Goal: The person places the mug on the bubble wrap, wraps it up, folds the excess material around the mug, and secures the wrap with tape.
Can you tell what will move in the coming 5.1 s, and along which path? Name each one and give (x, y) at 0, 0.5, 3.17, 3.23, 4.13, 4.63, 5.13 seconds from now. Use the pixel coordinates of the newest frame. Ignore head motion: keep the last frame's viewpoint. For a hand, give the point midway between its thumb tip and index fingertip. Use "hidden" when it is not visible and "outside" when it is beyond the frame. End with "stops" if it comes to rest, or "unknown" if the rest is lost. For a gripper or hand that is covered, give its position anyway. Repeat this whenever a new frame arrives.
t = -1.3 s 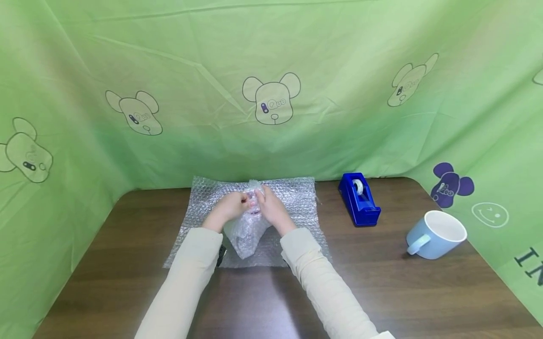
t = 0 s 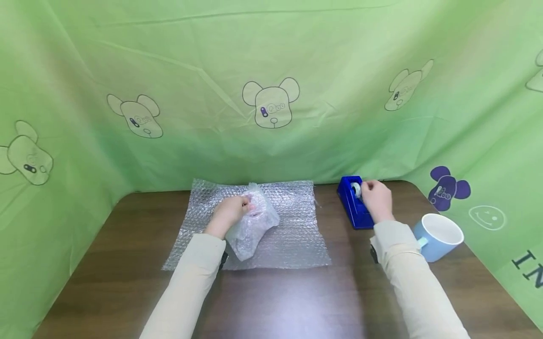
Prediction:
right hand: (371, 184) (378, 194) (372, 189) (372, 189) (377, 183) (383, 184) (390, 190)

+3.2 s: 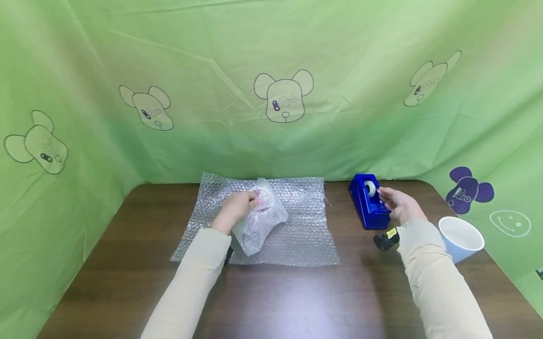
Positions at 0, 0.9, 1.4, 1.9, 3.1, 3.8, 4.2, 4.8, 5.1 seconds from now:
strip of clear tape: (378, 190) (379, 189) (382, 189) (385, 192) (388, 196) (386, 206) (385, 209) (383, 216) (383, 216)
right hand: (386, 189) (392, 183) (398, 185) (406, 191) (412, 198) (411, 211) (401, 211) (395, 219) (396, 221)

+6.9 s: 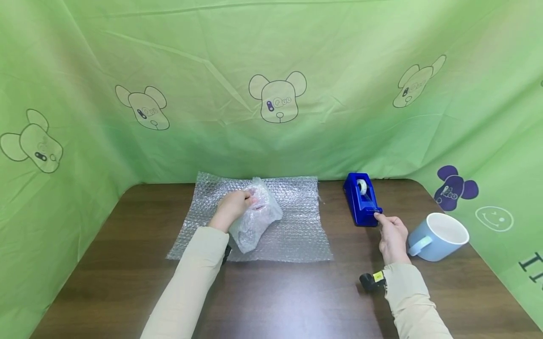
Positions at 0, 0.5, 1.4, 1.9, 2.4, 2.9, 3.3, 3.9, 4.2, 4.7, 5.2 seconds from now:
strip of clear tape: (375, 214) (375, 213) (376, 217) (377, 219) (374, 211) (337, 202) (299, 203) (254, 208) (242, 210) hidden hidden
right hand: (387, 217) (387, 217) (388, 223) (389, 225) (386, 213) (349, 206) (308, 205) (261, 210) (249, 212) (247, 215) (247, 209)

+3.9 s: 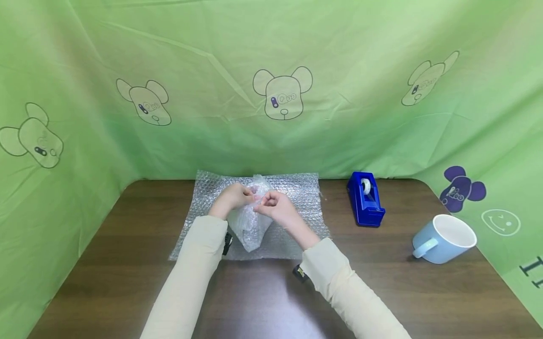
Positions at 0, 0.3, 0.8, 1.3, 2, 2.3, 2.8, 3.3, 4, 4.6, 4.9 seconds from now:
strip of clear tape: (256, 207) (244, 209) hidden hidden hidden hidden hidden hidden hidden hidden hidden
right hand: (263, 209) (251, 211) (249, 214) (249, 208) (250, 206) (250, 207) (253, 207) (259, 209) (259, 198) stops

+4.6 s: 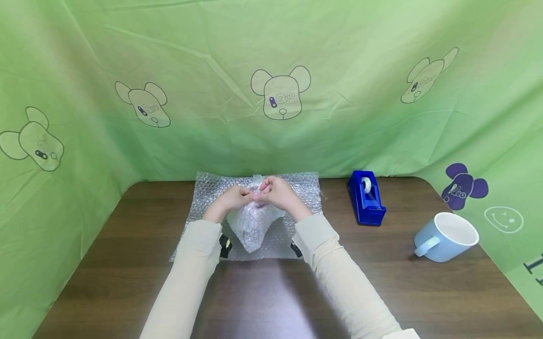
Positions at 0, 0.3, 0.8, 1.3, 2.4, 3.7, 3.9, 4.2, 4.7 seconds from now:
right hand: (262, 196) (262, 196) (263, 196) (266, 196) (270, 191) stops

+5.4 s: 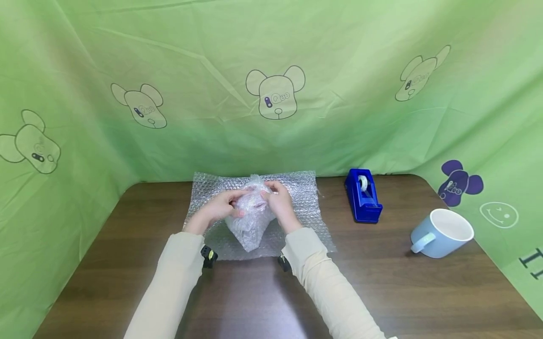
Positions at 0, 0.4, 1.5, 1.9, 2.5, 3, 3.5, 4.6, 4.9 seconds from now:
left hand: (251, 203) (247, 203) (245, 205) (245, 205) (233, 200) (239, 190) (240, 189) stops
right hand: (268, 188) (268, 189) (271, 186) (276, 186) (294, 205) (281, 217) (272, 216) (270, 215) (261, 221)

